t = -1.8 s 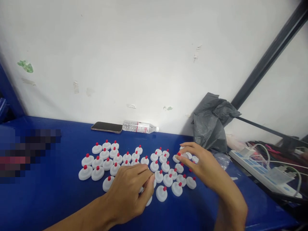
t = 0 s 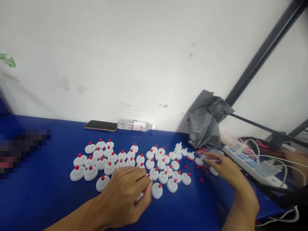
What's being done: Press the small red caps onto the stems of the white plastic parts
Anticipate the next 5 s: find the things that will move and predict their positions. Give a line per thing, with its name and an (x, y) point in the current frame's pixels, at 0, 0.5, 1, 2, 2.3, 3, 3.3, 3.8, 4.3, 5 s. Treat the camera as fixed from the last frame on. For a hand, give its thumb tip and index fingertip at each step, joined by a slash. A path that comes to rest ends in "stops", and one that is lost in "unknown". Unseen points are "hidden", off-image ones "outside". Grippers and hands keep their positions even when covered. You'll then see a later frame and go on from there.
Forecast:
white plastic part: (222, 175) (222, 175) (208, 176) (156, 183) (154, 182) (152, 177) (154, 177) (154, 177) (151, 173) (149, 176)
small red cap: (202, 180) (202, 180) (202, 180) (200, 180) (201, 178) (191, 164) (167, 175) (165, 173) (162, 167) (170, 178)
left hand: (148, 183)/(149, 193) (148, 183)/(149, 194) (152, 196)/(162, 178) (149, 185)/(163, 171) (148, 184)/(163, 170) (148, 180)/(161, 165) (149, 178)/(160, 169) (152, 180)/(160, 168) (149, 177)/(156, 166) (155, 185)/(157, 166)
right hand: (206, 159)/(204, 155) (223, 165)/(224, 168) unknown

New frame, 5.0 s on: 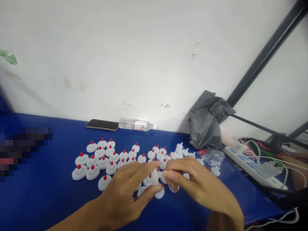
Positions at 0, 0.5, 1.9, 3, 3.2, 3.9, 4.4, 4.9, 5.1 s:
white plastic part: (154, 176) (175, 194) (166, 192) stops
white plastic part: (216, 171) (216, 171) hidden (155, 182) (155, 181) (154, 176) (151, 170) (149, 171) (148, 172)
small red cap: (173, 179) (178, 186) (169, 187) stops
small red cap: (188, 167) (188, 167) (188, 167) (188, 167) (188, 168) (175, 150) (162, 166) (157, 165) (156, 166)
left hand: (158, 185)/(161, 166) (157, 199)/(171, 191) (152, 192)/(166, 194) (155, 181)/(165, 169) (156, 181)/(166, 169) (155, 177)/(163, 164) (153, 172)/(155, 159) (149, 176)/(154, 157) (153, 178)/(156, 158)
right hand: (163, 175)/(174, 193) (177, 186)/(189, 211) unknown

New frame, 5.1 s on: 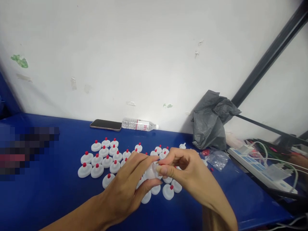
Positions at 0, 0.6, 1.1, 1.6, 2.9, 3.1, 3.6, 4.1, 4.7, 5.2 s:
white plastic part: (152, 171) (163, 155) hidden hidden (163, 156) stops
white plastic part: (176, 154) (176, 154) (176, 154) (176, 154) (176, 154) (176, 154) (176, 154) (176, 154) (174, 148) (171, 147)
left hand: (156, 177)/(159, 157) (148, 171)/(162, 158) (148, 175)/(162, 164) (147, 176)/(163, 164) (149, 179)/(163, 169) stops
right hand: (157, 169)/(162, 172) (168, 152)/(163, 153) (167, 157)/(159, 159) (162, 159)/(156, 163) (179, 153)/(174, 151) (177, 154)/(172, 151) (176, 156)/(172, 153) (178, 150)/(172, 146) (175, 153)/(170, 148) (176, 148)/(171, 150)

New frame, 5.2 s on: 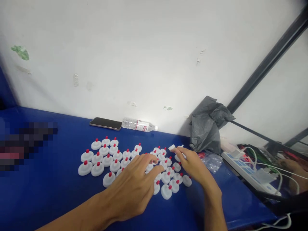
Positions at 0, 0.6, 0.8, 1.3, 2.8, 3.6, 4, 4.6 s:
white plastic part: (172, 148) (162, 172) (160, 170) (160, 171) (159, 162) (158, 163) (158, 163) (168, 149)
small red cap: hidden hidden hidden (180, 163) (168, 160) hidden hidden (173, 149)
left hand: (149, 179)/(163, 171) (157, 174)/(166, 166) (158, 171)/(166, 162) (157, 174)/(167, 163) (153, 163)/(163, 153) (154, 170)/(158, 155) (154, 171)/(157, 154) (153, 178)/(160, 170)
right hand: (176, 150)/(170, 151) (182, 156)/(174, 165) (187, 159)/(182, 159) (181, 166)/(179, 167) (166, 159)/(166, 159) (163, 156)/(169, 177) (162, 156)/(168, 176) (172, 150)/(169, 152)

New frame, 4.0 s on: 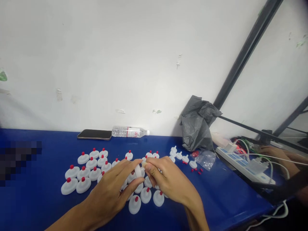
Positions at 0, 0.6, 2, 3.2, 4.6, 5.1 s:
white plastic part: (139, 171) (153, 154) (149, 168) (151, 173) stops
white plastic part: (193, 164) (193, 164) (193, 164) (193, 164) (145, 177) (144, 180)
small red cap: hidden (159, 153) hidden (153, 168) stops
left hand: (138, 179)/(141, 161) (140, 186)/(148, 177) (138, 182)/(150, 171) (138, 181)/(149, 177) (141, 180)/(147, 175) (139, 182)/(147, 176)
right hand: (145, 163)/(153, 182) (158, 154)/(156, 157) (152, 164)/(150, 169) (202, 161)/(202, 163) (187, 164)/(183, 160) (200, 168)/(203, 171)

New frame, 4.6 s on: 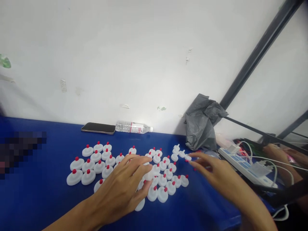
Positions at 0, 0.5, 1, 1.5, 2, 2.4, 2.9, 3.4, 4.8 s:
white plastic part: (150, 173) (148, 176) (146, 169) (146, 166) (147, 169) (148, 168) (145, 167) (144, 169) hidden
white plastic part: (174, 157) (174, 157) (174, 157) hidden hidden hidden hidden hidden (168, 149)
small red cap: hidden (202, 170) (197, 154) (157, 165) (158, 166) hidden hidden hidden hidden
left hand: (148, 175)/(154, 171) (145, 177)/(154, 172) (145, 172)/(153, 162) (143, 171)/(153, 159) (143, 176)/(154, 160) (143, 175)/(153, 160) (141, 173)/(147, 158) (141, 174)/(148, 159) (137, 168)/(147, 163)
right hand: (193, 162)/(188, 158) (203, 168)/(205, 171) (199, 157)/(199, 159) (156, 167)/(155, 160) (157, 166)/(155, 161) (154, 167)/(152, 160) (152, 160)/(155, 181) (151, 160)/(156, 182) (175, 157)/(169, 148)

